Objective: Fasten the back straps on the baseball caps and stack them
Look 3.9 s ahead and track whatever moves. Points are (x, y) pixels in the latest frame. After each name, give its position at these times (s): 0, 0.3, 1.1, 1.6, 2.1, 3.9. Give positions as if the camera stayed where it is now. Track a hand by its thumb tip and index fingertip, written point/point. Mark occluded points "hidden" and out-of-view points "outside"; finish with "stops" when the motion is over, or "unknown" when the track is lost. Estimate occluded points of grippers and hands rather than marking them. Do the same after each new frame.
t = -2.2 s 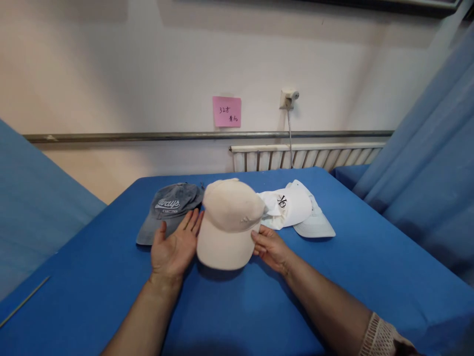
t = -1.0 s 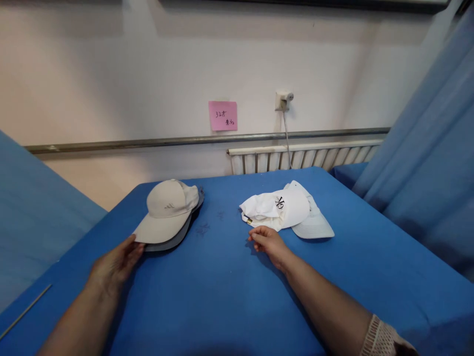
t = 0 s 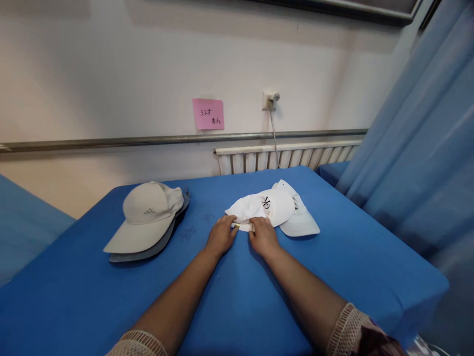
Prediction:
white CK baseball cap: (260, 208) (255, 209) (258, 213) (253, 215) (252, 217) (218, 244)
left hand: (237, 228)/(238, 220) (236, 238)/(237, 231) (228, 224)/(233, 223) (232, 237)/(237, 233) (230, 236)/(235, 233) unknown
right hand: (252, 230)/(248, 222) (247, 233)/(247, 235) (242, 235)/(237, 234) (234, 243)/(234, 232) (237, 240)/(238, 237) (244, 228)/(240, 229)

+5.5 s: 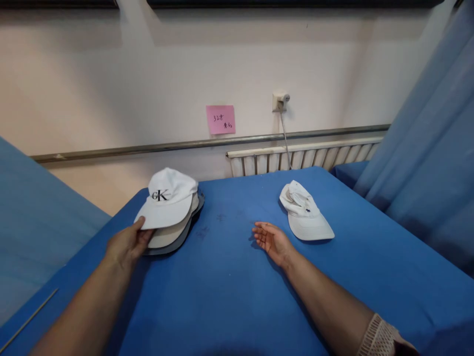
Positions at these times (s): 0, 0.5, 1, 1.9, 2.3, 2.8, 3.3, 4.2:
white CK baseball cap: (167, 199) (163, 211) stops
pale blue Polo baseball cap: (304, 212) (304, 212) (304, 212) (239, 219) (245, 212) (249, 217) (256, 216) (260, 218)
left hand: (144, 216)/(143, 212) (144, 236)/(139, 237) (214, 229)/(212, 221) unknown
right hand: (260, 226)/(257, 225) (258, 229)/(257, 227) (276, 216)/(277, 205) (276, 218)/(270, 218) (285, 216)/(276, 214) (253, 235)/(250, 242) (259, 225)/(255, 232) (256, 229)/(250, 232)

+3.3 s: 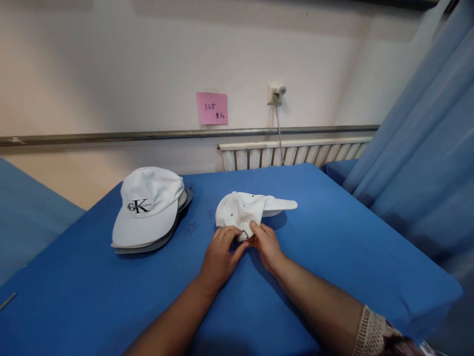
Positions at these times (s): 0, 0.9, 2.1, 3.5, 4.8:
pale blue Polo baseball cap: (247, 213) (251, 213) (256, 216) (249, 214) (248, 216)
right hand: (250, 221)/(246, 228) (247, 225)/(241, 228) (247, 229)/(242, 232) (246, 227)/(246, 236) (243, 234)/(239, 234)

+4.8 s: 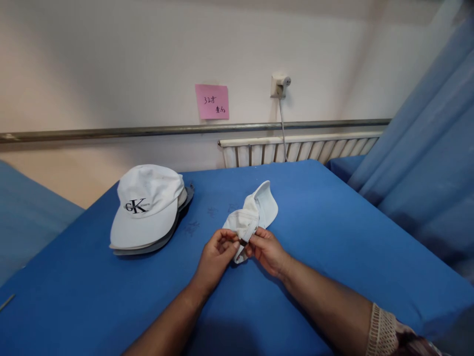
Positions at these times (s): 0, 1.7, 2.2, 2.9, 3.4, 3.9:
pale blue Polo baseball cap: (251, 217) (252, 254) (243, 233) (238, 242) (244, 254) (242, 266)
left hand: (241, 242)/(237, 241) (214, 222)/(214, 216) (208, 244)/(209, 241) (218, 226)/(223, 218) (196, 228)/(218, 219) (204, 227)/(227, 226)

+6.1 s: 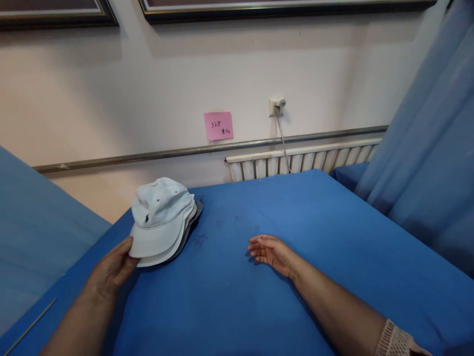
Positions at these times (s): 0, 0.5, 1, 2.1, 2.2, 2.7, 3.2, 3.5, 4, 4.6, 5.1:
pale blue Polo baseball cap: (155, 217) (156, 221) (156, 221) (156, 221) (156, 221) (156, 221) (156, 221) (156, 221) (165, 211) (136, 179) (253, 230)
right hand: (257, 240)/(251, 242) (252, 243)/(252, 245) (294, 197)/(280, 220) (286, 177)/(278, 199) (285, 178)/(277, 200) (277, 191)/(273, 212) (259, 237)/(257, 245) (259, 249)/(256, 248) (258, 252)/(256, 254) (255, 247)/(256, 255) (268, 227)/(262, 223)

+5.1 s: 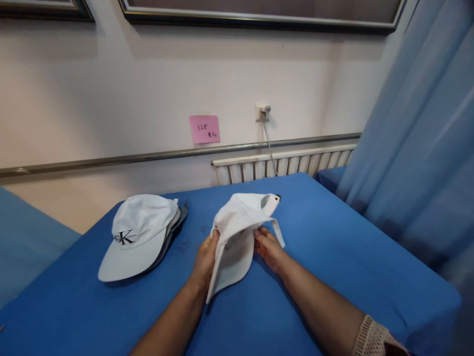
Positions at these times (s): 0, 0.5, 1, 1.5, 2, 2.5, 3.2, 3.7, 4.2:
pale blue Polo baseball cap: (238, 235) (239, 241) (240, 244) (238, 246) (246, 225) (244, 221) (242, 235) (239, 229) (237, 227)
left hand: (220, 228)/(228, 232) (211, 234)/(222, 238) (222, 241)/(223, 243) (221, 243)/(222, 245) (221, 240)/(220, 236) (224, 240)/(222, 230) (204, 242)/(203, 228) (243, 269)/(249, 260) (236, 260)/(241, 256)
right hand: (253, 232)/(248, 228) (257, 228)/(256, 227) (259, 227)/(257, 224) (253, 231)/(255, 231) (261, 231)/(257, 226) (256, 237)/(253, 228) (269, 240)/(260, 237) (258, 252)/(248, 254) (253, 254)/(246, 255)

